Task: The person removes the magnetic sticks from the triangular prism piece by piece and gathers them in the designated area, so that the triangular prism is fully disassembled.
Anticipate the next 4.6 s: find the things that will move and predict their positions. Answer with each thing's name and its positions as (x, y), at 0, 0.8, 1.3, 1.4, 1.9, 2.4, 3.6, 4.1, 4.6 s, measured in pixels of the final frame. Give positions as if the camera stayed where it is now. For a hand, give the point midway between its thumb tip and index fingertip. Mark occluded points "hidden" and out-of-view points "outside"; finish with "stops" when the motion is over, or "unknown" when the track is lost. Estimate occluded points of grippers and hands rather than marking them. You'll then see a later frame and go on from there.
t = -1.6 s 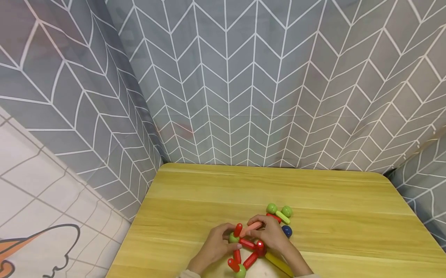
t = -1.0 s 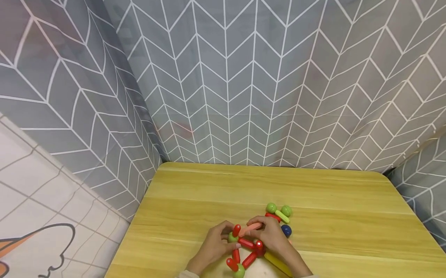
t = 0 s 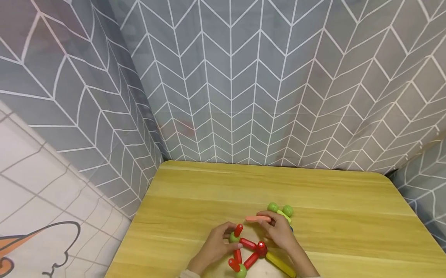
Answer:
pink magnetic stick: (258, 219) (277, 239) (279, 244) (280, 244) (280, 243) (280, 239) (283, 233) stops
yellow magnetic stick: (281, 265) (281, 265) (281, 265) (281, 265) (281, 265) (281, 265) (281, 245) stops
short red magnetic stick: (234, 265) (237, 268) (237, 267) (238, 267) (238, 268) (238, 267) (246, 267) stops
short red magnetic stick: (261, 246) (262, 246) (262, 245) (262, 245) (263, 245) (262, 245) (262, 236) stops
green magnetic ball: (241, 272) (244, 273) (245, 273) (245, 273) (245, 273) (246, 272) (252, 270) stops
right hand: (255, 218) (277, 239) (280, 247) (280, 248) (281, 248) (282, 243) (274, 246) (273, 249) (268, 244)

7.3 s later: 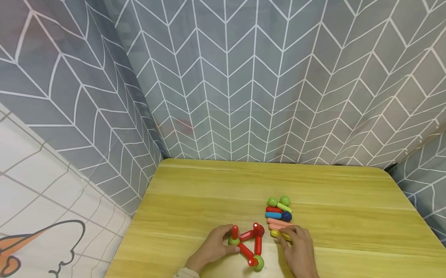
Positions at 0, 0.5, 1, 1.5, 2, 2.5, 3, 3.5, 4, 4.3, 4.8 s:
short red magnetic stick: (253, 262) (256, 258) (257, 253) (269, 246) (273, 248) (273, 249) (273, 250) (274, 248) (281, 249) stops
short red magnetic stick: (256, 227) (255, 223) (253, 220) (252, 219) stops
green magnetic ball: (259, 263) (260, 260) (259, 256) (259, 251) stops
red magnetic stick triangle with balls: (250, 243) (250, 239) (249, 236) stops
left hand: (239, 244) (239, 244) (239, 243) (239, 240) (239, 240) (239, 240) (239, 241) (239, 241) (238, 241) (238, 241) (240, 233)
right hand: (276, 237) (254, 250) (248, 256) (261, 247) (263, 251) (262, 250) (263, 251) (265, 250) (272, 249) (274, 248) (276, 247)

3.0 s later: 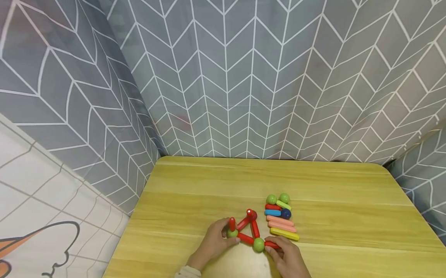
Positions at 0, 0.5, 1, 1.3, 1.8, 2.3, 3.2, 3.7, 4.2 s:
short red magnetic stick: (272, 245) (272, 243) (279, 244) (280, 243) stops
short red magnetic stick: (249, 213) (249, 212) (248, 212) (249, 211) (249, 212) (250, 217) (251, 225) (252, 228) (254, 231)
green magnetic ball: (259, 245) (258, 243) (259, 243) (258, 243) (258, 243) (254, 250) (246, 259) (243, 262) (242, 264)
red magnetic stick triangle with balls: (247, 231) (247, 230) (247, 229) (247, 229) (247, 229) (246, 234) (243, 240) (242, 242) (242, 244)
right hand: (262, 246) (263, 245) (270, 244) (273, 244) (274, 243) (274, 242) (273, 237) (257, 232) (247, 233)

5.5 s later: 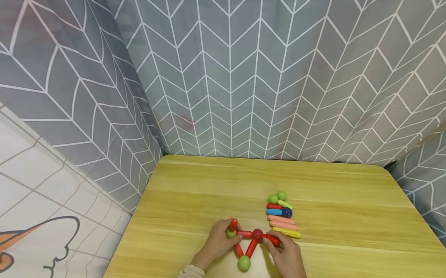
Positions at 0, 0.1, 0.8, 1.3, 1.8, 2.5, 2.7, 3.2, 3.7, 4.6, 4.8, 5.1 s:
short red magnetic stick: (271, 239) (271, 239) (271, 241) (271, 242) (273, 243) (281, 244) stops
green magnetic ball: (244, 263) (244, 264) (244, 263) (244, 263) (243, 263) (242, 260) (242, 260) (242, 260) (241, 260) (254, 249) (257, 244) (259, 241)
red magnetic stick triangle with balls: (245, 243) (245, 244) (244, 243) (245, 243) (244, 244) (243, 241) (243, 241) (243, 241) (242, 240) (245, 233) (245, 231) (244, 225)
right hand: (262, 238) (262, 238) (263, 240) (263, 242) (265, 242) (274, 243) (275, 244) (277, 244) (276, 245) (267, 239) (259, 237) (237, 231)

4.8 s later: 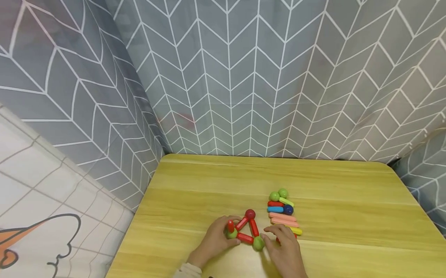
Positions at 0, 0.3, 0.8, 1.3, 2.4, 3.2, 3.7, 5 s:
short red magnetic stick: (231, 226) (233, 226) (233, 229) (244, 235) (245, 241) (246, 242) (248, 242) (283, 245)
green magnetic ball: (259, 243) (261, 240) (264, 234) hidden (261, 231) stops
red magnetic stick triangle with balls: (247, 230) (246, 224) (249, 219) (246, 224) stops
right hand: (261, 236) (238, 230) (226, 232) (237, 238) (238, 244) (240, 245) (242, 245) (280, 247)

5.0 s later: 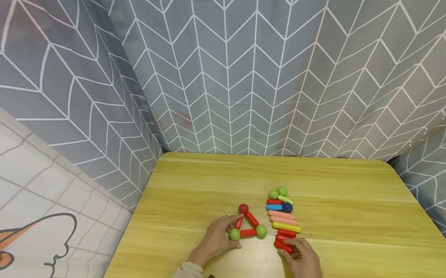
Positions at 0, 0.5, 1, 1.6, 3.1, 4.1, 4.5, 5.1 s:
green magnetic ball: (261, 231) (261, 231) (259, 233) (259, 237) (259, 236) (260, 236) (266, 231) (286, 221)
right hand: (279, 249) (280, 248) (282, 247) (270, 242) (252, 237) (252, 235) (259, 230) (282, 220)

